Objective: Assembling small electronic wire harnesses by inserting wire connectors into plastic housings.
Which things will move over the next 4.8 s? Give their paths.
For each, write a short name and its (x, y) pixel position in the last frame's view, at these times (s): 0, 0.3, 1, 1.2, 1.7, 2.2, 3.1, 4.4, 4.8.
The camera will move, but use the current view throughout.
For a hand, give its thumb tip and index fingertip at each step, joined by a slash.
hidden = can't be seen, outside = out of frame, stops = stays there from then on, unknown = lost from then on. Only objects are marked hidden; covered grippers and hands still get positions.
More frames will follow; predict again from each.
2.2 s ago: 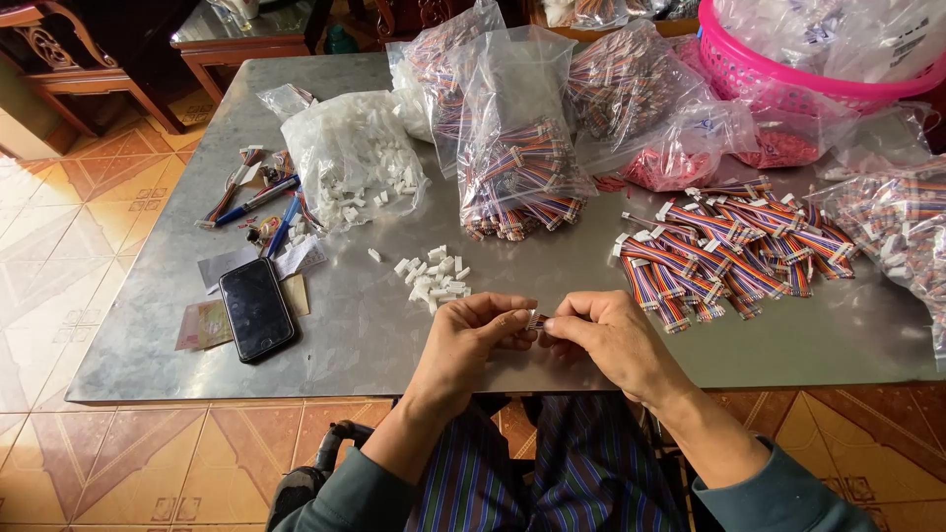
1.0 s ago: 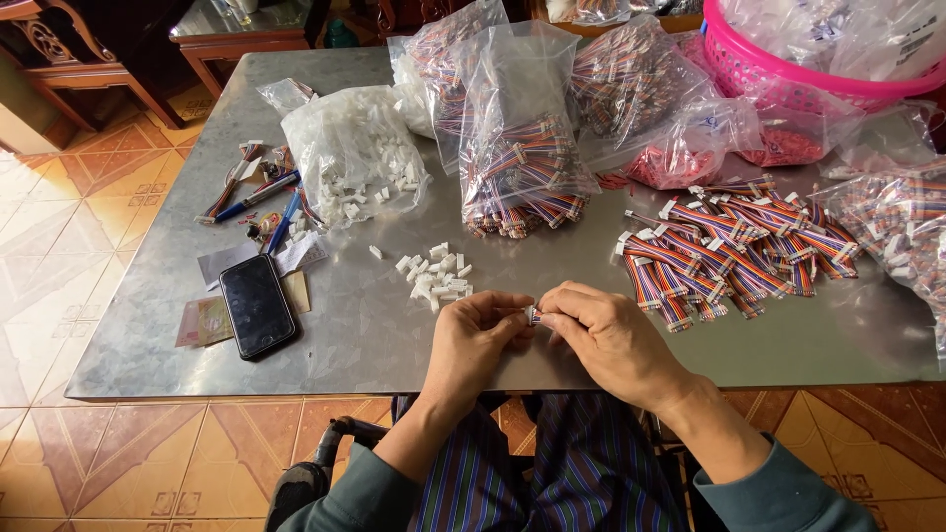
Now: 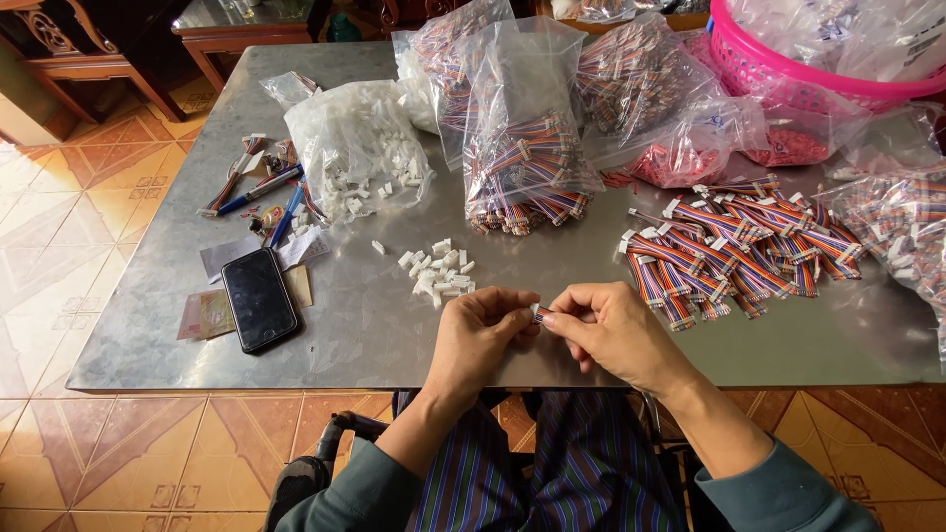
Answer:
multicolored ribbon cable: (550, 316) (552, 318) (542, 319) (542, 317) (546, 319) (602, 287) hidden (627, 254) (627, 254)
white plastic connector housing: (535, 312) (537, 314) (532, 314) (534, 311) (557, 294) (579, 278) (600, 240) (617, 224) (617, 224)
multicolored ribbon cable: hidden hidden hidden hidden hidden hidden hidden (502, 266) (508, 284)
left hand: (531, 314)/(536, 301) (533, 315)/(538, 304) (532, 295)/(538, 312) (531, 294)/(539, 315) (530, 296)/(536, 317) (525, 283)/(546, 298) (556, 311)/(558, 306) (494, 299)/(490, 302) (503, 314)/(509, 318)
right hand: (543, 323)/(550, 336) (543, 327)/(547, 337) (533, 310)/(527, 326) (534, 310)/(525, 327) (538, 318)/(528, 329) (583, 287)/(584, 295) (598, 225)/(603, 215) (554, 279)/(546, 261) (553, 265)/(552, 267)

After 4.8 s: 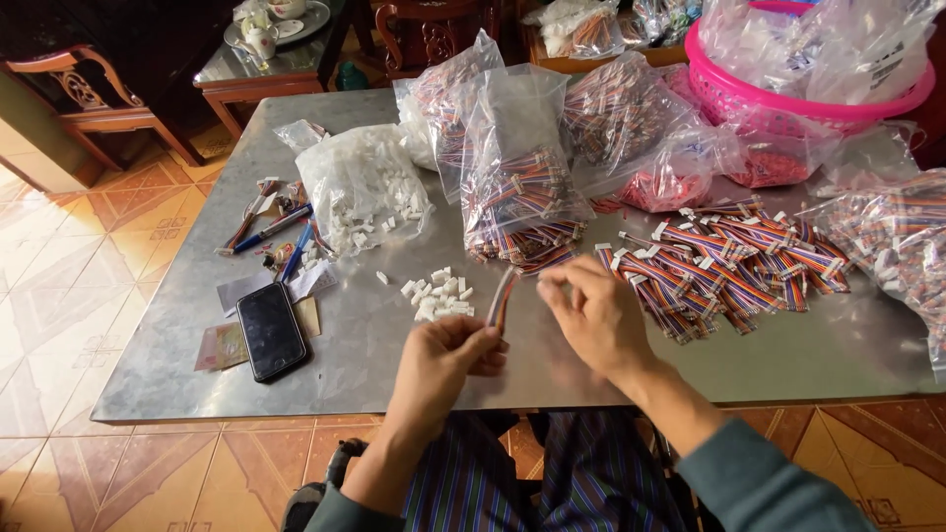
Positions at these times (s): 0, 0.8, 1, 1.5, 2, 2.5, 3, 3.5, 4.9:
multicolored ribbon cable: (500, 304) (538, 349) (538, 354) (534, 388) (528, 381) (550, 343) (547, 342) (541, 343) (549, 353)
white plastic connector housing: hidden hidden hidden (449, 336) (449, 336) (445, 336) (496, 333) (523, 329) (531, 349)
left hand: (496, 333)/(502, 337) (541, 383)/(544, 393) (542, 389)/(545, 398) (529, 359)/(527, 356) (527, 363)/(524, 371) (457, 338)/(450, 325) (502, 338)/(501, 329) (517, 332)/(526, 322) (527, 350)/(536, 337)
right hand: (541, 285)/(543, 287) (528, 355)/(524, 355) (527, 358)/(525, 360) (519, 370)/(510, 378) (523, 376)/(526, 394) (543, 344)/(538, 355) (541, 341)/(538, 353) (543, 343)/(537, 353) (545, 353)/(550, 370)

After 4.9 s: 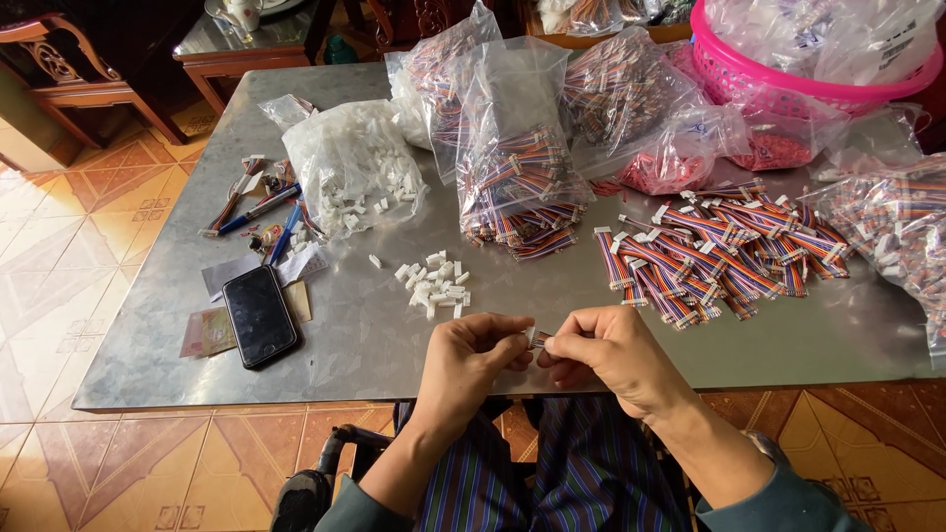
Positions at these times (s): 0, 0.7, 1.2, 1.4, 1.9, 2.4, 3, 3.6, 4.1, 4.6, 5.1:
left hand: (526, 338)/(535, 325) (525, 338)/(536, 328) (515, 320)/(529, 320) (519, 320)/(523, 343) (528, 327)/(532, 346) (521, 317)/(523, 349) (523, 318)/(525, 342) (533, 332)/(541, 329) (531, 330)/(539, 334) (537, 324)/(525, 305) (548, 315)/(545, 301)
right hand: (544, 341)/(549, 358) (542, 342)/(545, 362) (541, 335)/(539, 352) (532, 341)/(526, 351) (532, 335)/(531, 353) (527, 341)/(528, 355) (531, 336)/(531, 356) (568, 242)/(551, 234) (569, 257)/(569, 258) (552, 293)/(546, 278) (552, 287)/(545, 277)

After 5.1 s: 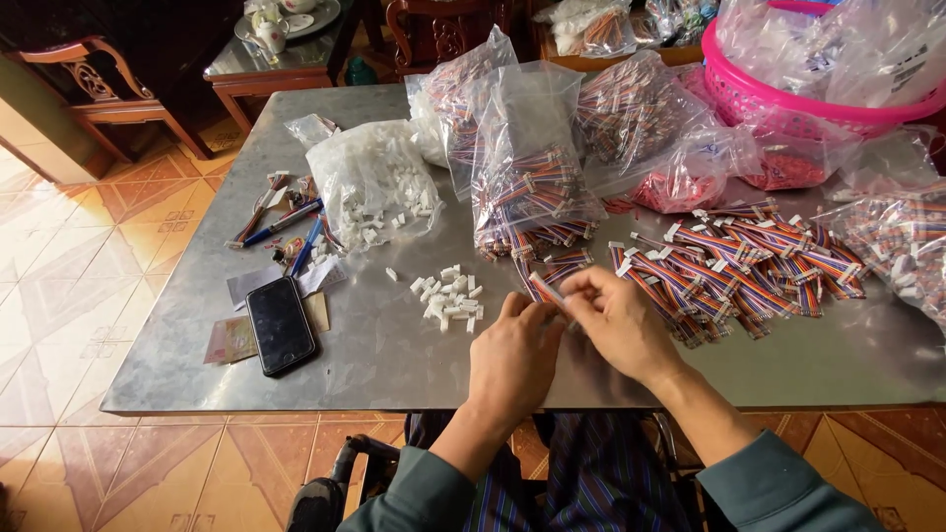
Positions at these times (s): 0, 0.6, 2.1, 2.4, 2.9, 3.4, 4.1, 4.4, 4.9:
multicolored ribbon cable: (538, 288) (528, 296) (473, 283) (518, 322) (533, 335) (540, 343) (538, 341) (544, 348) (542, 360)
left hand: (559, 329)/(556, 315) (533, 327)/(540, 330) (471, 324)/(479, 315) (522, 350)/(507, 318) (535, 371)/(519, 322) (540, 374)/(517, 315) (536, 376)/(509, 307) (544, 379)/(516, 308) (543, 393)/(518, 308)
right hand: (563, 301)/(556, 291) (552, 303)/(528, 295) (542, 276)/(535, 259) (521, 349)/(515, 353) (534, 354)/(536, 370) (554, 333)/(536, 348) (536, 361)/(542, 376) (546, 342)/(543, 356) (529, 376)/(527, 377)

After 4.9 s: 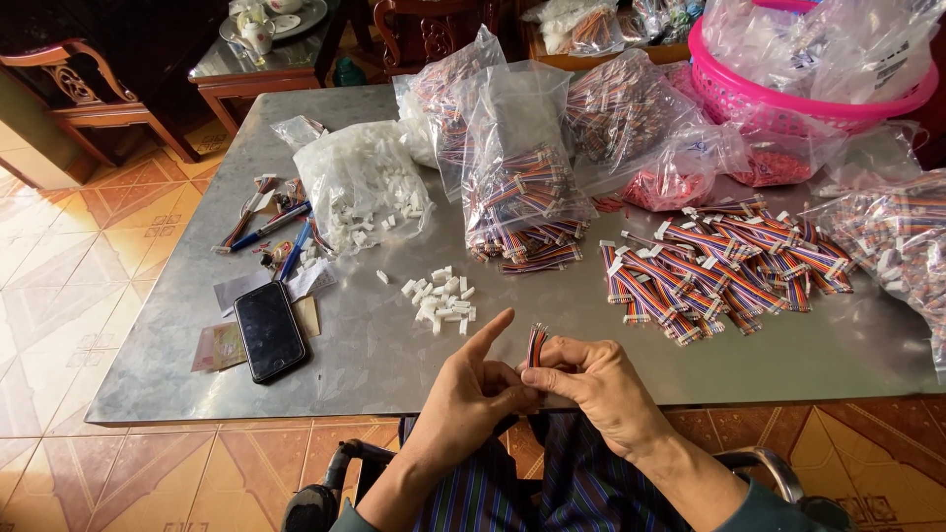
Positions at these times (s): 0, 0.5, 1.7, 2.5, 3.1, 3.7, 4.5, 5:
multicolored ribbon cable: (535, 361) (549, 371) (551, 339) (554, 336) (537, 333) (541, 336) (550, 349) (547, 353)
white plastic connector housing: hidden hidden hidden (509, 331) (518, 326) (522, 331) (535, 346) (532, 350)
left hand: (537, 393)/(510, 309) (550, 410)/(540, 333) (507, 341)/(468, 325) (517, 338)/(515, 327) (512, 322)/(521, 316) (517, 325)/(526, 317) (532, 344)/(535, 330) (529, 352)/(535, 334)
right hand: (523, 377)/(521, 378) (538, 356)/(549, 373) (547, 342)/(544, 354) (550, 335)/(550, 351) (542, 333)/(543, 345) (542, 335)/(541, 347) (547, 350)/(554, 375) (544, 355)/(545, 369)

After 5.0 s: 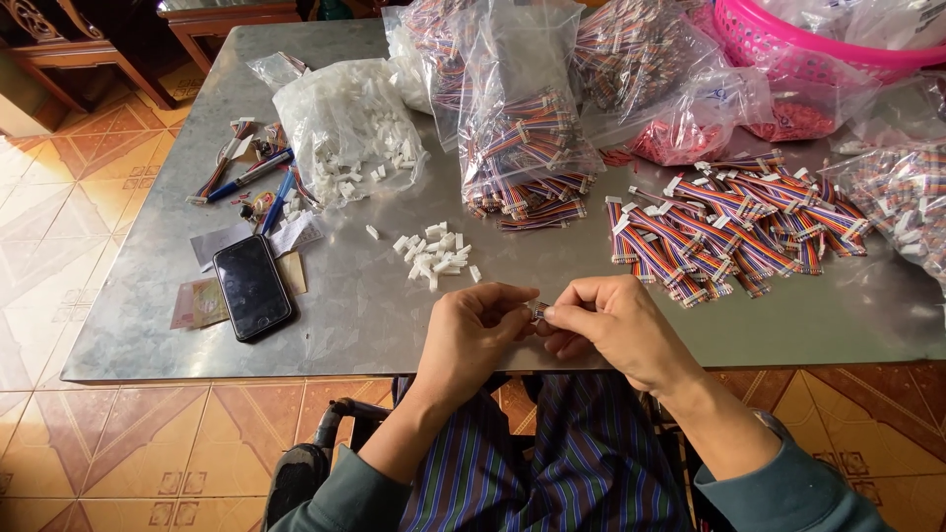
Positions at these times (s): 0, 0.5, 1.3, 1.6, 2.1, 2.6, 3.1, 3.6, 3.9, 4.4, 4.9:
multicolored ribbon cable: (548, 313) (548, 313) (542, 306) (542, 307) (544, 309) (610, 250) (619, 252) (629, 253) stops
white plastic connector housing: (532, 310) (531, 310) (527, 300) (531, 300) (530, 304) (587, 243) (590, 239) stops
multicolored ribbon cable: hidden hidden (553, 216) (553, 216) (553, 216) (553, 216) (549, 217) (540, 264) (546, 291) (546, 308) (555, 324)
left hand: (528, 313)/(534, 293) (528, 315)/(535, 296) (521, 289)/(528, 295) (524, 288)/(532, 298) (522, 288)/(531, 307) (521, 286)/(521, 269) (533, 300)/(538, 307) (534, 295)/(539, 293) (540, 322)/(548, 330) (542, 337)/(547, 347) (549, 351)/(554, 364)
right hand: (544, 316)/(545, 330) (539, 312)/(543, 330) (534, 312)/(533, 321) (532, 305)/(528, 319) (529, 312)/(527, 323) (595, 256)/(598, 262) (568, 226)/(570, 205) (535, 301)/(539, 279) (536, 312)/(531, 310) (533, 322)/(532, 331) (544, 310)/(547, 323)

